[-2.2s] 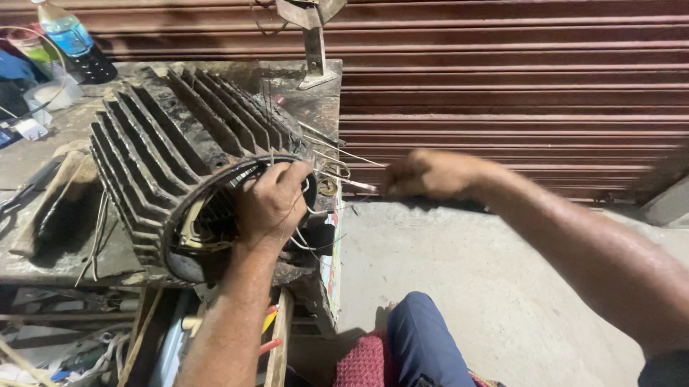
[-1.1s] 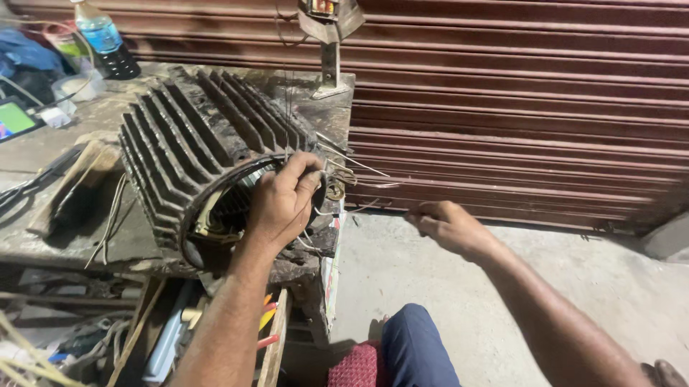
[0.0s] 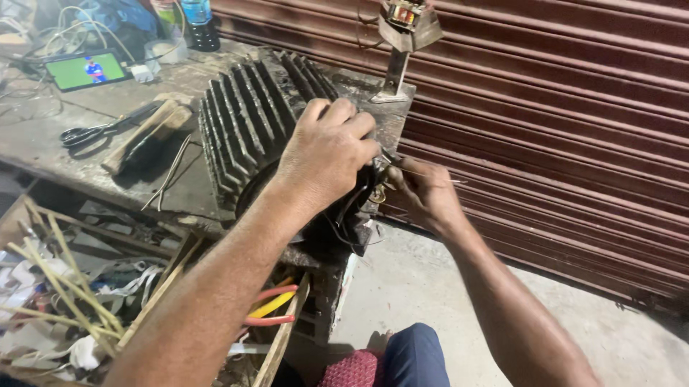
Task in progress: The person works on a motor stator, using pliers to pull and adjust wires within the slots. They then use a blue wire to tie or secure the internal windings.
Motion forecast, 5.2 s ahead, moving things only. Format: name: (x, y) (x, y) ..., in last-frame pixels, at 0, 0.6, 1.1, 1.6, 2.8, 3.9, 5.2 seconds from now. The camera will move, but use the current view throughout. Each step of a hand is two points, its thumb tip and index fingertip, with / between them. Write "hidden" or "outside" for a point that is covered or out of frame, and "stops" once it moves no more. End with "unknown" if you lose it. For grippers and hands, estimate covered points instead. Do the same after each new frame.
flat dark metal scraping blade: (396, 161) (397, 192) (398, 220) hidden hidden hidden (388, 263)
copper lead wire with white sleeve: (383, 160) (397, 171) hidden hidden hidden hidden hidden
left hand: (356, 152)/(363, 156) (361, 151)/(368, 153) (359, 152)/(361, 152) (360, 152)/(361, 156) (364, 145)/(365, 150) (377, 149)/(370, 160) (374, 157)/(374, 154)
right hand: (389, 171)/(397, 186) (405, 187)/(426, 204) (376, 163)/(370, 172) (452, 171)/(464, 173) (450, 169)/(447, 190) (450, 176)/(460, 162) (384, 215)/(381, 232)

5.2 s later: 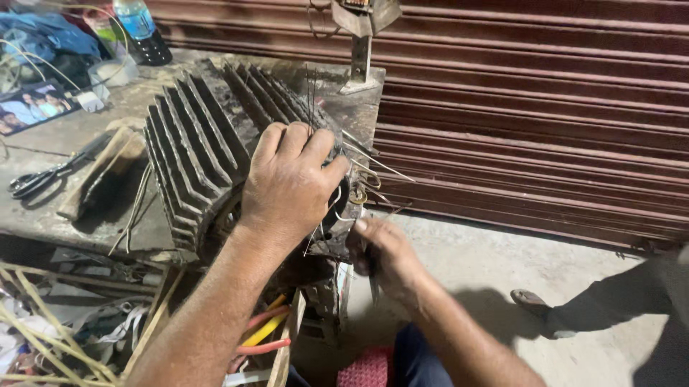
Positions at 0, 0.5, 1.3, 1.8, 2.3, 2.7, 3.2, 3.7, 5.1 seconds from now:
flat dark metal scraping blade: (372, 274) (347, 206) (400, 248) (419, 204) (441, 151) (429, 177) (413, 208) (398, 238) hidden
left hand: (333, 168)/(333, 164) (332, 169)/(331, 165) (322, 168)/(326, 164) (327, 179)/(330, 177) (326, 181)/(326, 176) (329, 177)/(328, 175) (328, 189)/(326, 188) (324, 185)/(324, 184) (330, 169)/(331, 163)
right hand: (359, 224)/(361, 241) (356, 156)/(338, 203) (401, 197)/(404, 218) (380, 194)/(409, 164) (354, 192)/(376, 179) (411, 235)/(423, 234) (430, 209)/(414, 178) (356, 207)/(348, 205) (386, 197)/(378, 164)

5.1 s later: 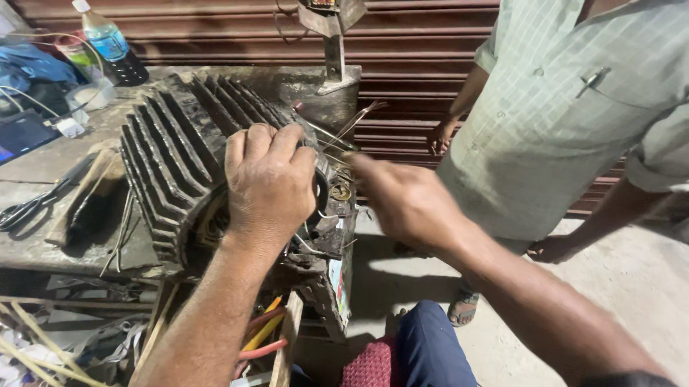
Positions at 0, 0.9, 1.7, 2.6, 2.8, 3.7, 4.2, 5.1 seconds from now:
copper lead wire with white sleeve: (355, 120) (355, 156) (352, 159) (355, 119) (359, 113) (359, 117) (353, 127) (350, 179)
left hand: (305, 159)/(306, 154) (314, 161)/(309, 161) (312, 166)/(309, 163) (311, 155)/(308, 150) (306, 152)/(305, 150) (312, 150)/(308, 144) (308, 153)/(310, 153) (299, 159)/(297, 170)
right hand: (360, 180)/(349, 149) (392, 155)/(385, 145) (396, 155)/(386, 150) (414, 152)/(408, 131) (354, 165)/(334, 135) (346, 165)/(332, 143) (411, 132)/(411, 121) (419, 198)/(422, 210)

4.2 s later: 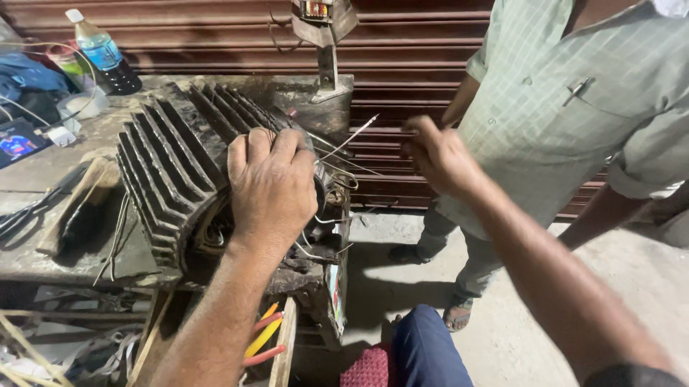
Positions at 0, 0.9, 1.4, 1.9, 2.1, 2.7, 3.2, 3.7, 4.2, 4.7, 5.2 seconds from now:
flat dark metal scraping blade: hidden hidden (396, 160) (392, 172) hidden hidden hidden (351, 259) (338, 246) (343, 267) (410, 281)
copper lead wire with white sleeve: (349, 139) (347, 189) (346, 214) (349, 229) hidden hidden hidden hidden hidden hidden hidden
copper lead wire with white sleeve: hidden hidden hidden hidden hidden hidden (307, 262) (304, 247) (285, 204) (288, 205) (329, 224)
left hand: (305, 165)/(307, 164) (296, 170)/(295, 181) (297, 179)/(298, 187) (296, 180)/(298, 179) (295, 180)/(300, 178) (258, 197)/(253, 200) (184, 217)/(182, 218) (292, 258)/(288, 251) (278, 248)/(282, 237) (276, 185)/(285, 188) (295, 185)/(296, 185)
right hand: (406, 143)/(405, 132) (414, 207)/(417, 219) (346, 188)/(350, 177) (329, 207)/(338, 195) (400, 256)/(412, 261) (417, 282)/(414, 271) (410, 296)/(401, 280) (315, 211)/(292, 208) (297, 203)/(288, 209) (303, 220)/(296, 227) (395, 245)/(386, 241)

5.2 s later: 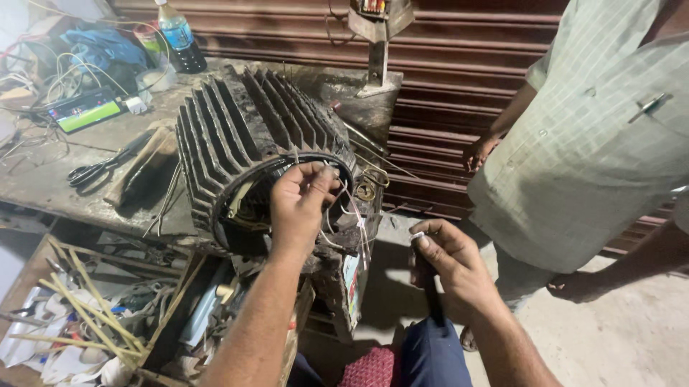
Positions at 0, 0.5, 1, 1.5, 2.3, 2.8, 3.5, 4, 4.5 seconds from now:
copper lead wire with white sleeve: (355, 213) (353, 205) (363, 129) (345, 139) (374, 132) (371, 132) (375, 133) (377, 137) (386, 147)
left hand: (329, 170)/(329, 171) (335, 166)/(336, 148) (332, 155)/(339, 136) (332, 160)/(336, 139) (344, 148)/(349, 147) (339, 153)/(345, 143) (339, 160)/(347, 143) (342, 153)/(347, 151) (346, 151)/(354, 151)
right hand: (419, 243)/(410, 238) (368, 272)/(351, 247) (379, 132)/(367, 112) (363, 157)/(350, 133) (415, 156)/(408, 130) (377, 157)/(366, 139) (385, 148)/(377, 137) (406, 160)/(404, 134) (436, 143)/(425, 131)

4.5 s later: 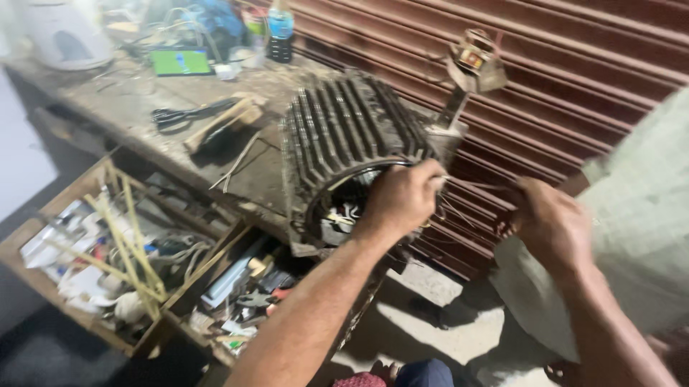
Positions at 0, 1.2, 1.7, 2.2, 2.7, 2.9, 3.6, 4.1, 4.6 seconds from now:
flat dark metal scraping blade: hidden hidden hidden hidden hidden (540, 182) (453, 248) (475, 257) (497, 266)
copper lead wire with white sleeve: (474, 186) (445, 188) (463, 206) (461, 209) hidden hidden hidden (461, 214) (470, 217)
left hand: (438, 176)/(442, 179) (426, 179)/(435, 178) (430, 183)/(437, 183) (428, 178)/(441, 179) (426, 180)/(434, 181) (421, 185)/(441, 177) (430, 186)/(442, 183) stops
right hand: (522, 198)/(517, 184) (455, 207)/(446, 213) (485, 222)/(480, 228) (530, 241)/(521, 250) (469, 188)/(478, 194) (462, 207)/(471, 205) (455, 192)/(437, 203) (486, 236)/(468, 252) (511, 240)/(496, 247)

